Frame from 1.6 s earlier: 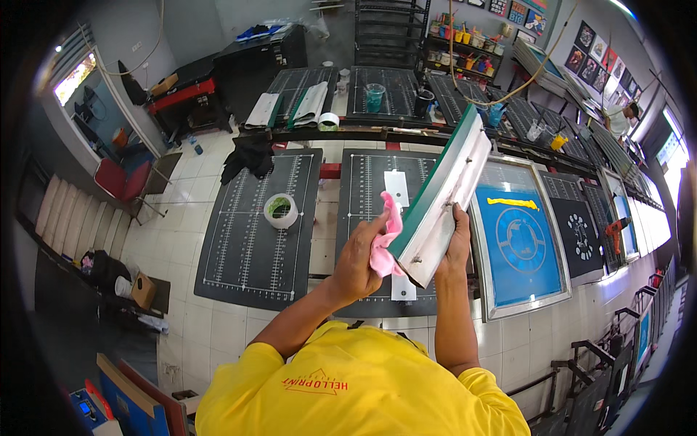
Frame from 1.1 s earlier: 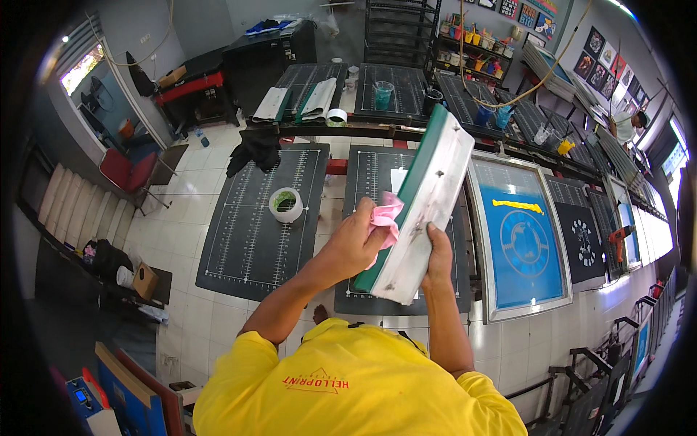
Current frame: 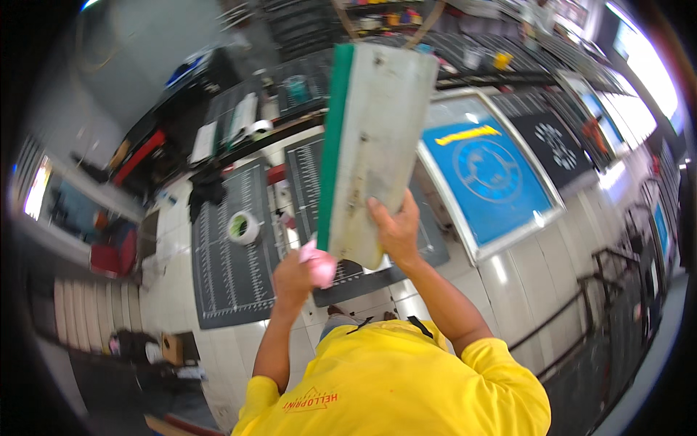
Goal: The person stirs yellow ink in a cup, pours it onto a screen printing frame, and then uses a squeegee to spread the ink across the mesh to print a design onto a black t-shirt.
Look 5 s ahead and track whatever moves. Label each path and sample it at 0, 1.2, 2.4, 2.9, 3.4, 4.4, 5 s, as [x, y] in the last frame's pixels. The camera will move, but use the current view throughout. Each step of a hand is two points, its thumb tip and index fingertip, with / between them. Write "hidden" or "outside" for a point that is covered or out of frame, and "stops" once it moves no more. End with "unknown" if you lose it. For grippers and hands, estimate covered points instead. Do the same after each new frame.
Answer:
metal squeegee with green blade: [372, 150] [477, 173] [566, 124] [483, 120] [470, 128] [462, 129] [465, 125]
pink cloth: [318, 264] [255, 263] stops
left hand: [302, 261]/[300, 254] [428, 216]/[425, 210] [515, 243]/[521, 246] [514, 245]/[524, 251] [515, 247]/[524, 250] [515, 248]/[524, 251] [523, 245]/[527, 260]
right hand: [369, 202]/[376, 186] [483, 194]/[478, 187] [573, 151]/[571, 143] [497, 125]/[490, 116] [483, 130]/[475, 122] [473, 130]/[466, 122] [477, 127]/[472, 120]

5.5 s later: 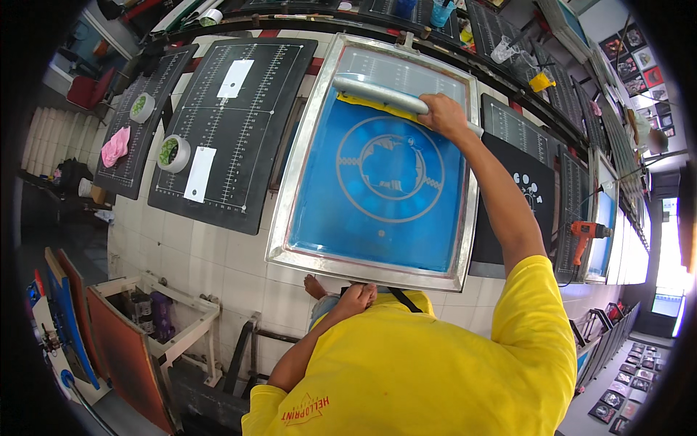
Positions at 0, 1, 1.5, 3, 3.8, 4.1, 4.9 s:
metal squeegee with green blade: [406, 106] [400, 132] [380, 241] [380, 262] [403, 115] [408, 128] [375, 270]
right hand: [421, 116]/[421, 103] [415, 146]/[418, 134] [403, 253]/[403, 244] [397, 277]/[400, 263] [414, 129]/[419, 116] [422, 144]/[427, 130] [388, 291]/[391, 268]

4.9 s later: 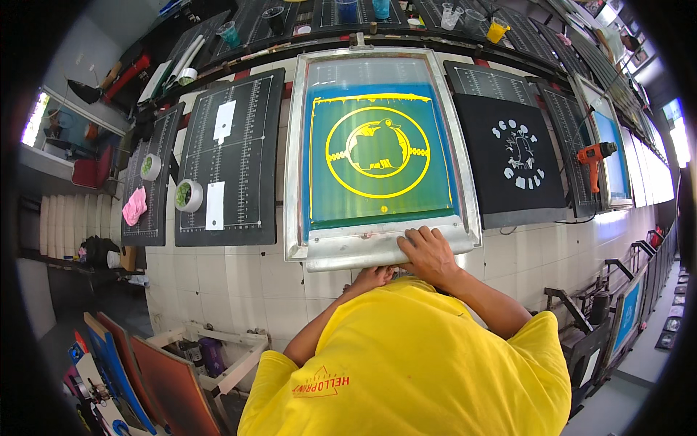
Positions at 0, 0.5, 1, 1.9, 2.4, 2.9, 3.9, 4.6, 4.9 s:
metal squeegee with green blade: [389, 246] [386, 243] [386, 243] [386, 243] [386, 243] [386, 243] [386, 227] [378, 123] [376, 106]
left hand: [390, 265]/[391, 271] [388, 263]/[390, 270] [386, 269]/[384, 275] [282, 211]/[285, 204] [283, 211]/[285, 204] [285, 213]/[285, 208] [383, 263]/[395, 272] [383, 256]/[388, 270] [383, 259]/[386, 274]
right hand: [407, 263]/[401, 239] [446, 218]/[452, 201] [474, 195]/[469, 196] [474, 196]/[467, 197] [472, 196]/[468, 197] [470, 197]/[466, 197] [415, 239]/[407, 224] [401, 135]/[398, 122] [396, 115]/[394, 104]

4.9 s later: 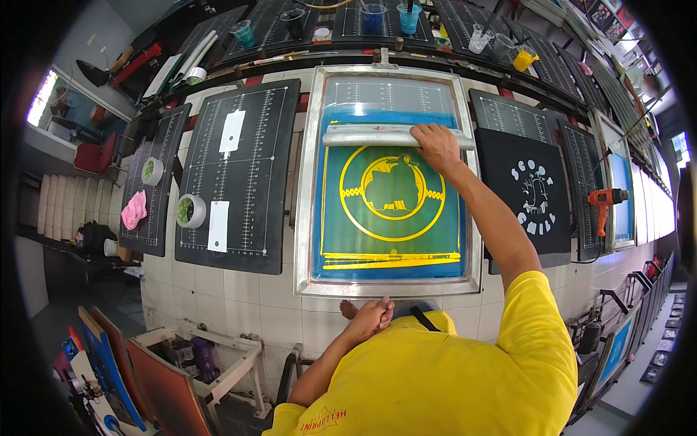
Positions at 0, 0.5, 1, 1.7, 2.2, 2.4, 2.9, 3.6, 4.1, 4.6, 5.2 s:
metal squeegee with green blade: [397, 136] [398, 130] [400, 125] [396, 124] [396, 198] [397, 254] [398, 280] [397, 268] [398, 269] [394, 266] [396, 216]
left hand: [388, 296]/[390, 310] [388, 298]/[390, 312] [388, 297]/[391, 312] [389, 297]/[392, 312] [389, 292]/[390, 307] [390, 292]/[390, 305] [391, 297]/[390, 300] [388, 292]/[390, 301] [342, 284]/[346, 262] [330, 276]/[336, 263] [328, 219]/[339, 204]
right hand: [417, 148]/[417, 137] [418, 142]/[417, 127] [418, 132]/[416, 119] [414, 133]/[412, 121] [418, 210]/[416, 196] [419, 264]/[418, 251] [422, 287]/[419, 277] [420, 280]/[419, 270] [421, 274]/[417, 261] [456, 274]/[455, 268] [457, 221]/[454, 212]

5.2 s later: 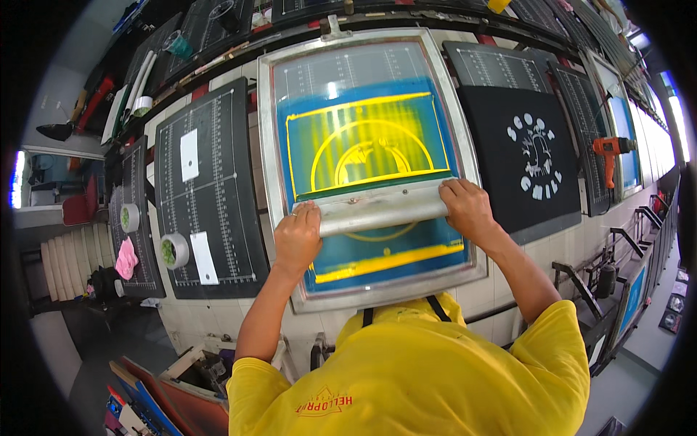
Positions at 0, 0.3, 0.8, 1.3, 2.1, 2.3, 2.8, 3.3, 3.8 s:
metal squeegee with green blade: [381, 208] [366, 128] [364, 127] [395, 285] [365, 147] [359, 121] [369, 169] [391, 279] [369, 169]
left hand: [308, 227]/[315, 209] [295, 146]/[300, 137] [288, 152]/[293, 141] [322, 301]/[329, 288] [295, 167]/[299, 154] [290, 139]/[295, 131] [292, 192]/[297, 181] [322, 294]/[328, 282] [298, 190]/[303, 177]
right hand: [452, 202]/[446, 193] [435, 129]/[431, 122] [436, 126]/[433, 120] [463, 273]/[459, 268] [436, 147]/[432, 138] [429, 120]/[424, 111] [446, 165]/[442, 155] [459, 268]/[455, 264] [441, 171]/[437, 163]

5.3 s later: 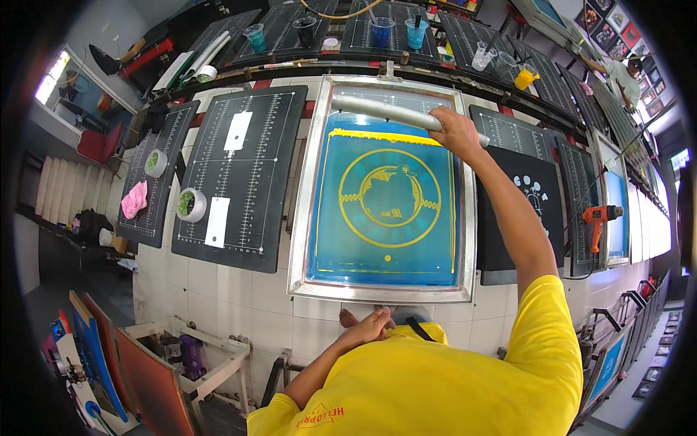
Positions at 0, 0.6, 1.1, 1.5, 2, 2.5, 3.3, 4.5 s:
metal squeegee with green blade: [409, 117] [406, 120] [402, 127] [399, 126] [396, 163] [391, 284] stops
left hand: [387, 307]/[392, 323] [384, 305]/[383, 325] [385, 305]/[382, 326] [387, 305]/[383, 327] [385, 302]/[381, 323] [388, 302]/[387, 318] [366, 327]/[366, 328] [302, 275]/[296, 260]
right hand: [432, 133]/[432, 118] [428, 135]/[427, 122] [421, 137]/[419, 124] [419, 137]/[416, 124] [416, 177]/[416, 163] [417, 295]/[412, 282] [464, 270]/[471, 256] [458, 280]/[466, 260]

